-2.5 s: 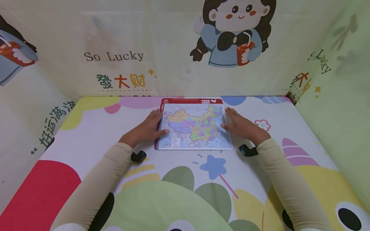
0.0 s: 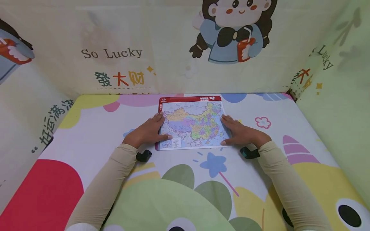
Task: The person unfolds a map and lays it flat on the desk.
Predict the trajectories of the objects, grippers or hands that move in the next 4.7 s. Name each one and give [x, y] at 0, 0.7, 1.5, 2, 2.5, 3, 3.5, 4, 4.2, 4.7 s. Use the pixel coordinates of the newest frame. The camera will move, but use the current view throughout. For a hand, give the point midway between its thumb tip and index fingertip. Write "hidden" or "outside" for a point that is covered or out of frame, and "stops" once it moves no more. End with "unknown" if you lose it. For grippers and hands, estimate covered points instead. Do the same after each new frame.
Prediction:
left hand: [167, 128] [167, 130] [167, 134] [168, 135] [167, 140] [163, 128] [162, 120] [162, 123] [162, 124] [162, 127]
right hand: [222, 131] [223, 130] [223, 127] [223, 126] [225, 124] [225, 122] [225, 130] [224, 134] [225, 133] [225, 131]

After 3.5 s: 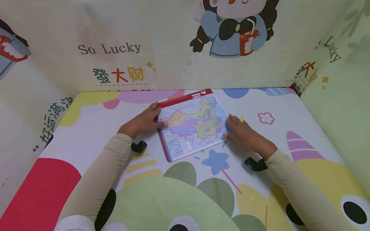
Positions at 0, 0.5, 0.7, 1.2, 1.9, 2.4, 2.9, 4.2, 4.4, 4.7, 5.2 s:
left hand: [162, 117] [163, 120] [162, 121] [162, 124] [162, 127] [162, 131] [162, 133] [160, 142] [160, 143] [161, 145] [161, 146]
right hand: [227, 127] [227, 131] [227, 130] [227, 128] [227, 126] [227, 124] [228, 122] [228, 116] [227, 115] [227, 114] [225, 112]

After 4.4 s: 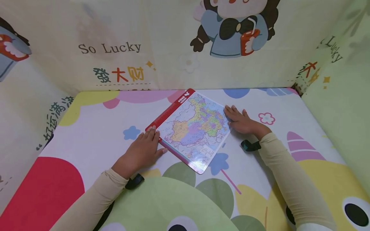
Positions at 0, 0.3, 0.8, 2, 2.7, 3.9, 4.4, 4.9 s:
left hand: [160, 143] [160, 145] [161, 146] [164, 150] [165, 153] [170, 162] [173, 167] [171, 163]
right hand: [227, 115] [227, 114] [225, 112] [222, 109] [221, 107] [221, 106] [221, 104] [227, 102]

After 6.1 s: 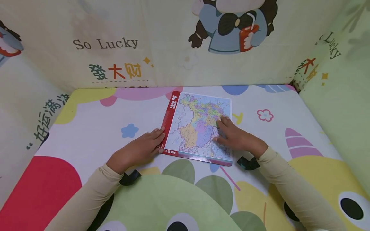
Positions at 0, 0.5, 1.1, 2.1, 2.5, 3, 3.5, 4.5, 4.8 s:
right hand: [217, 129] [217, 129] [217, 127] [204, 133] [188, 146] [179, 150] stops

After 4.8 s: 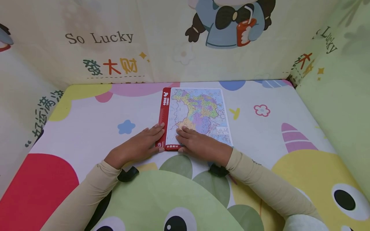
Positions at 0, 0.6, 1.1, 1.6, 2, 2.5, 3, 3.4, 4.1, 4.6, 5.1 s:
right hand: [177, 146] [178, 144] [178, 143] [178, 143] [181, 141] [184, 137] [184, 137] [186, 135] [195, 125] [205, 119] [218, 114]

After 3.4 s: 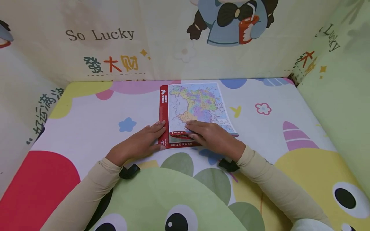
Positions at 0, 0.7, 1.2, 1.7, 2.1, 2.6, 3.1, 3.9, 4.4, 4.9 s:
folding map with red border: [195, 114] [197, 114] [197, 114] [197, 113] [199, 112] [210, 109] [220, 109] [225, 108] [221, 110] [216, 112]
right hand: [187, 133] [197, 123] [207, 118] [220, 112] [239, 107] [261, 103] [280, 107] [303, 113] [299, 119] [289, 123]

